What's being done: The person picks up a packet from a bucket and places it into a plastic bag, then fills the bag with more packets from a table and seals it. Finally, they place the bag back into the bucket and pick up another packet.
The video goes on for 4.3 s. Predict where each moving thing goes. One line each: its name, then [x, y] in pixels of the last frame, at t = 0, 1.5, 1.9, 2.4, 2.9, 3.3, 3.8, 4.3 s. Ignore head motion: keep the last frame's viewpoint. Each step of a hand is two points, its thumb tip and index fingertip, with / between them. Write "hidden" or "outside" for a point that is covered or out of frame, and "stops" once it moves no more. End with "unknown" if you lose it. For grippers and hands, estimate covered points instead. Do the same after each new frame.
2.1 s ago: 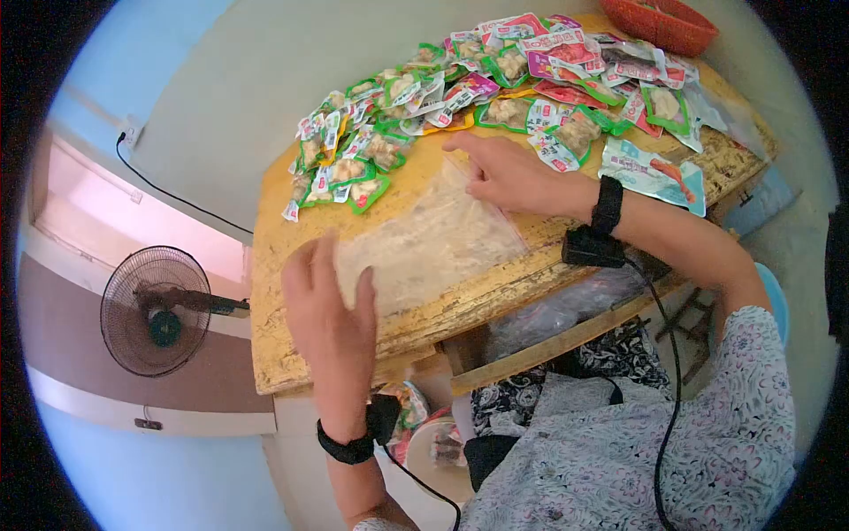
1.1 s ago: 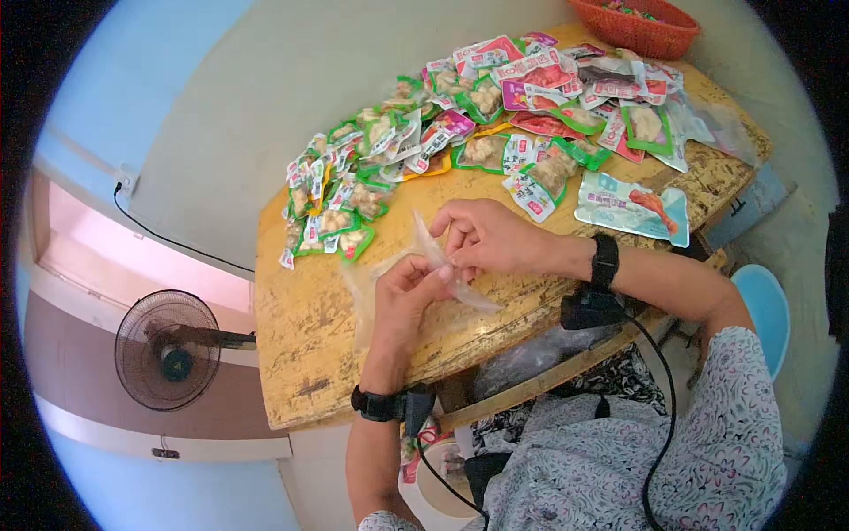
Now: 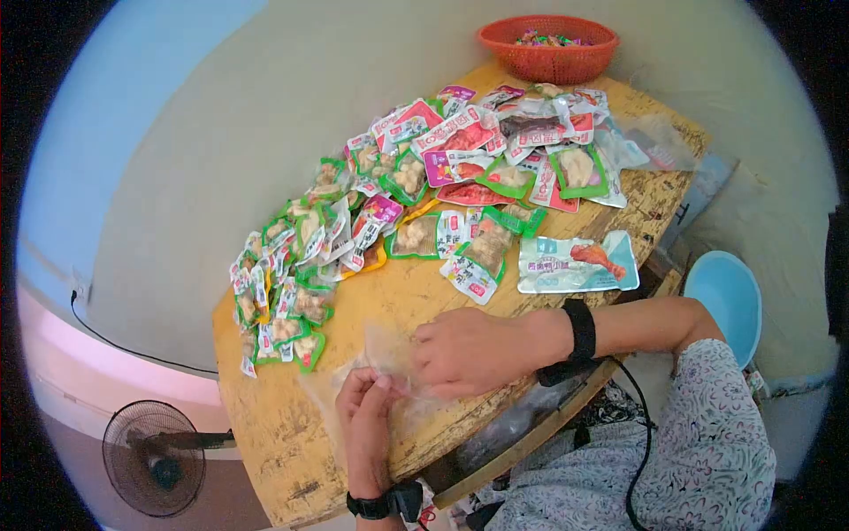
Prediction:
clear plastic zip bag: [371, 392] [374, 400] [367, 399] [371, 395] [368, 401] [367, 396] [349, 402] [349, 413]
purple and white snack packet: [455, 166] [403, 164] [466, 347] [486, 334] [496, 332] [454, 350] [418, 389] [380, 427]
left hand: [384, 379]/[384, 378] [397, 391]/[398, 391] [397, 391]/[396, 391] [401, 390]/[400, 391] [400, 393]/[399, 393] [399, 389]/[398, 390] [405, 403]/[403, 398] [403, 410]/[404, 405]
right hand: [433, 386]/[443, 373] [425, 149]/[430, 145] [510, 323]/[484, 332] [528, 321]/[509, 264] [525, 335]/[528, 315] [485, 335]/[489, 327] [435, 373]/[434, 370] [411, 396]/[395, 380]

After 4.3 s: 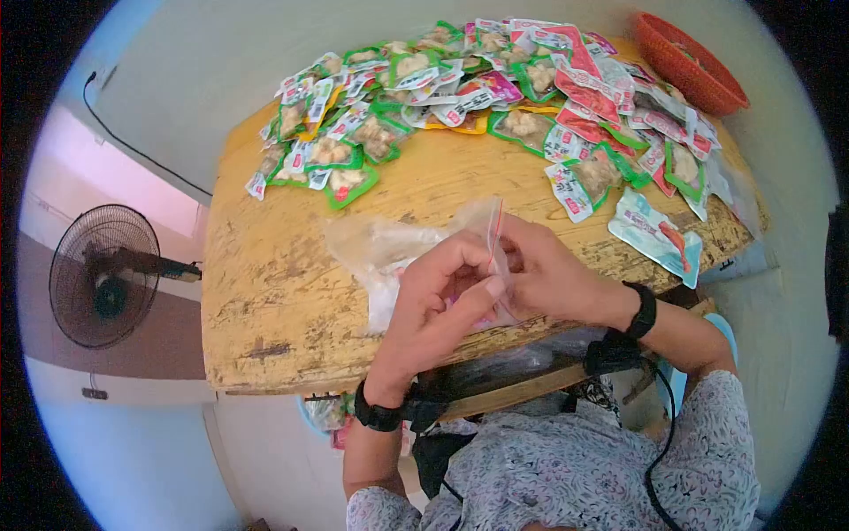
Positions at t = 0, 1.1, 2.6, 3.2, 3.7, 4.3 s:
clear plastic zip bag: [418, 263] [404, 265] [409, 274] [406, 284] [420, 287] [398, 264]
purple and white snack packet: [424, 300] [412, 306] [417, 316] [397, 321] [407, 327] [428, 296]
purple and white snack packet: [484, 93] [478, 90] [539, 143] [518, 244] [449, 253] [417, 237]
left hand: [497, 283]/[498, 278] [470, 280]/[464, 277] [467, 278]/[464, 278] [498, 283]/[488, 278] [535, 288]/[526, 275] [410, 319]/[400, 301]
right hand: [482, 277]/[469, 251] [502, 83]/[500, 80] [553, 141]/[565, 121] [554, 248]/[554, 221] [487, 262]/[474, 238] [453, 235]/[449, 210]

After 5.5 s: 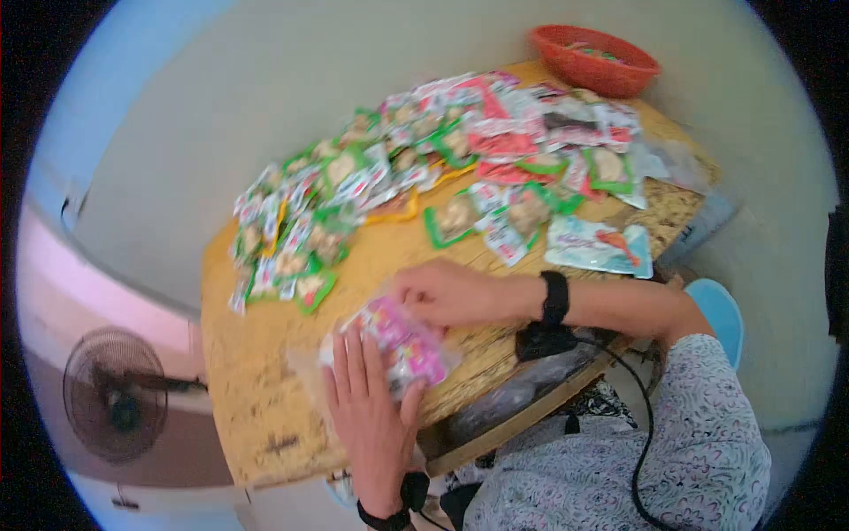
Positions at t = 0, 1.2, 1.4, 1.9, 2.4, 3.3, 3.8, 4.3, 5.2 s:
clear plastic zip bag: [374, 356] [386, 344] [388, 342] [393, 339] [387, 342] [378, 346] [371, 361] [371, 361] [378, 349]
purple and white snack packet: [402, 368] [410, 364] [412, 362] [416, 362] [411, 363] [404, 368] [414, 380] [396, 382] [372, 385]
purple and white snack packet: [367, 332] [386, 314] [388, 312] [391, 310] [381, 313] [367, 323] [367, 340] [367, 340] [377, 328]
purple and white snack packet: hidden [541, 104] [541, 104] [541, 104] [541, 104] [520, 65] [502, 329] [426, 358] [505, 281]
red and white snack packet: hidden hidden [596, 137] [580, 115] [589, 125] [607, 116] stops
left hand: [408, 381]/[366, 336] [428, 382]/[394, 333] [427, 383]/[392, 333] [431, 382]/[396, 333] [428, 385]/[391, 337] [430, 391]/[375, 337] [434, 399]/[343, 337] [406, 373]/[327, 341] [439, 330]/[424, 340]
right hand: [411, 306]/[407, 303] [600, 130]/[600, 124] [627, 136]/[631, 128] [635, 111]/[636, 99] [615, 104]/[614, 92] [543, 80]/[546, 76] [522, 299]/[509, 296] [510, 307]/[487, 306] [532, 274]/[525, 257]

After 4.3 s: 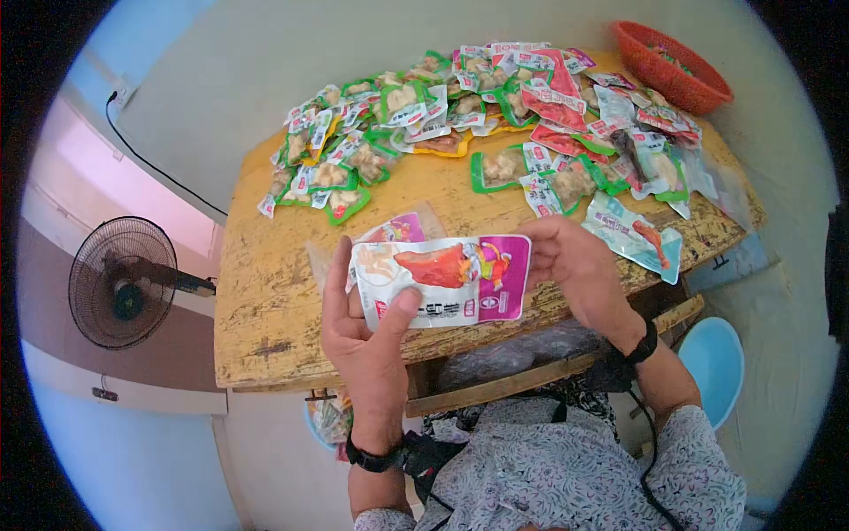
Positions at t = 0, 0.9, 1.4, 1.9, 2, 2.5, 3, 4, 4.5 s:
clear plastic zip bag: [375, 250] [387, 266] [382, 273] [371, 279] [371, 280] [387, 278] [386, 277] [390, 275] [383, 278]
purple and white snack packet: [403, 297] [379, 300] [367, 306] [341, 317] [335, 318] hidden hidden hidden hidden
purple and white snack packet: [389, 234] [397, 241] [381, 250] [364, 256] [363, 255] [395, 244] [402, 245] [402, 243] [393, 246]
purple and white snack packet: [440, 281] [532, 235] [463, 265] [411, 289] [404, 290] [387, 301] stops
purple and white snack packet: [614, 106] [614, 106] [614, 106] [614, 106] [614, 106] [614, 106] [611, 105] [609, 52] [548, 220]
left hand: [416, 289]/[346, 242] [460, 263]/[442, 270] [450, 275]/[445, 276] [436, 293]/[428, 290] [437, 293]/[430, 293] [431, 288]/[428, 290] [436, 289]/[431, 292] [436, 287]/[426, 280] [465, 288]/[504, 259]
right hand: [536, 251]/[514, 245] [565, 234]/[562, 217] [495, 256]/[489, 249] [455, 257]/[458, 266] [450, 266]/[459, 280] [455, 259]/[462, 262] [615, 95]/[623, 96] [615, 71]/[629, 19] [551, 294]/[493, 146]

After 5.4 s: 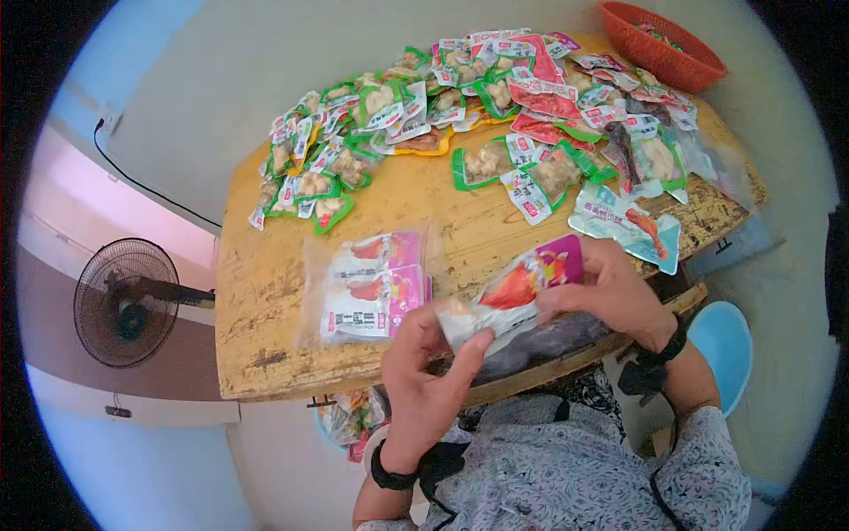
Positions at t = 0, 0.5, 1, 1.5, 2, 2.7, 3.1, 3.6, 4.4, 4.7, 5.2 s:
clear plastic zip bag: [369, 285] [372, 283] [364, 280] [355, 283] [360, 279] [364, 277] [374, 282] [377, 275] [328, 213] [326, 212] [354, 201]
purple and white snack packet: [374, 303] [374, 306] [348, 313] [346, 315] [350, 310] [385, 309] [379, 308] [383, 302] [342, 276] [345, 277] [365, 263]
purple and white snack packet: [511, 295] [557, 266] [477, 265] [395, 258] [366, 258] [355, 258] [370, 263] [359, 262] [372, 230] [383, 228] [410, 216]
left hand: [480, 339]/[446, 305] [421, 301]/[403, 284] [403, 284]/[397, 286] [411, 286]/[405, 283] [408, 288]/[403, 286] [374, 300]/[362, 280] [402, 225]/[406, 182] [386, 214]/[394, 203] [246, 255]/[216, 208] [376, 313]/[308, 215] [373, 277]/[364, 239]
right hand: [540, 299]/[531, 269] [590, 254]/[586, 243] [521, 251]/[501, 257] [423, 244]/[411, 250] [425, 253]/[427, 246] [460, 261]/[466, 246] [430, 357]/[431, 316] [437, 314]/[455, 304] [347, 110]/[337, 92] [372, 105]/[364, 82] [408, 234]/[397, 170]

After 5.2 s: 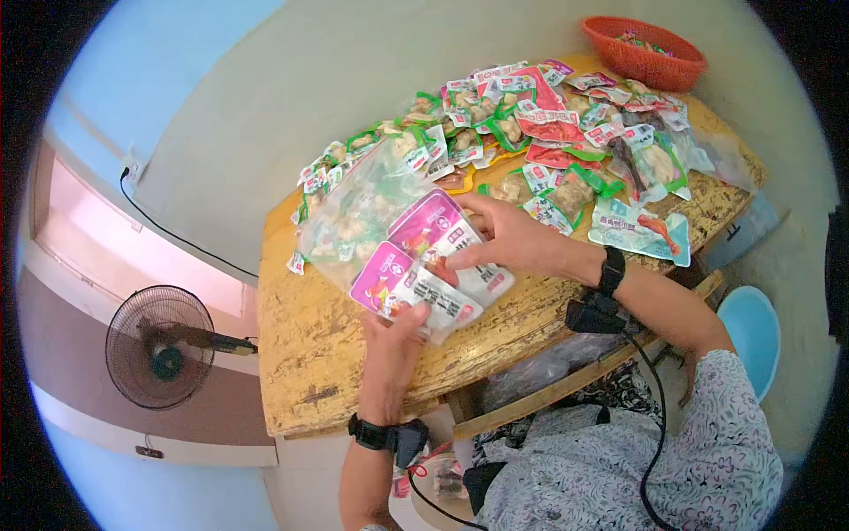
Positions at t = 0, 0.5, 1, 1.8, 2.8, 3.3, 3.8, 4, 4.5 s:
clear plastic zip bag: [398, 239] [401, 243] [397, 231] [385, 253] [406, 266] [420, 276] [405, 243] [393, 240] [395, 248]
purple and white snack packet: [414, 293] [411, 300] [406, 293] [390, 328] [408, 327] [401, 314] [395, 302] [395, 299] [398, 306]
purple and white snack packet: [451, 247] [433, 260] [439, 260] [450, 283] [462, 292] [481, 302] [461, 270] [455, 262] [455, 262]
left hand: [426, 302]/[413, 270] [408, 321]/[410, 267] [445, 312]/[409, 266] [433, 337]/[404, 312] [446, 341]/[429, 310] [444, 359]/[440, 337] [425, 317]/[403, 292] [411, 300]/[383, 265] [321, 246]/[320, 230]
right hand: [453, 261]/[435, 208] [450, 284]/[443, 242] [450, 274]/[447, 234] [465, 263]/[448, 251] [495, 311]/[464, 286] [514, 319]/[479, 308] [489, 292]/[464, 270] [471, 283]/[445, 255] [431, 176]/[428, 184]

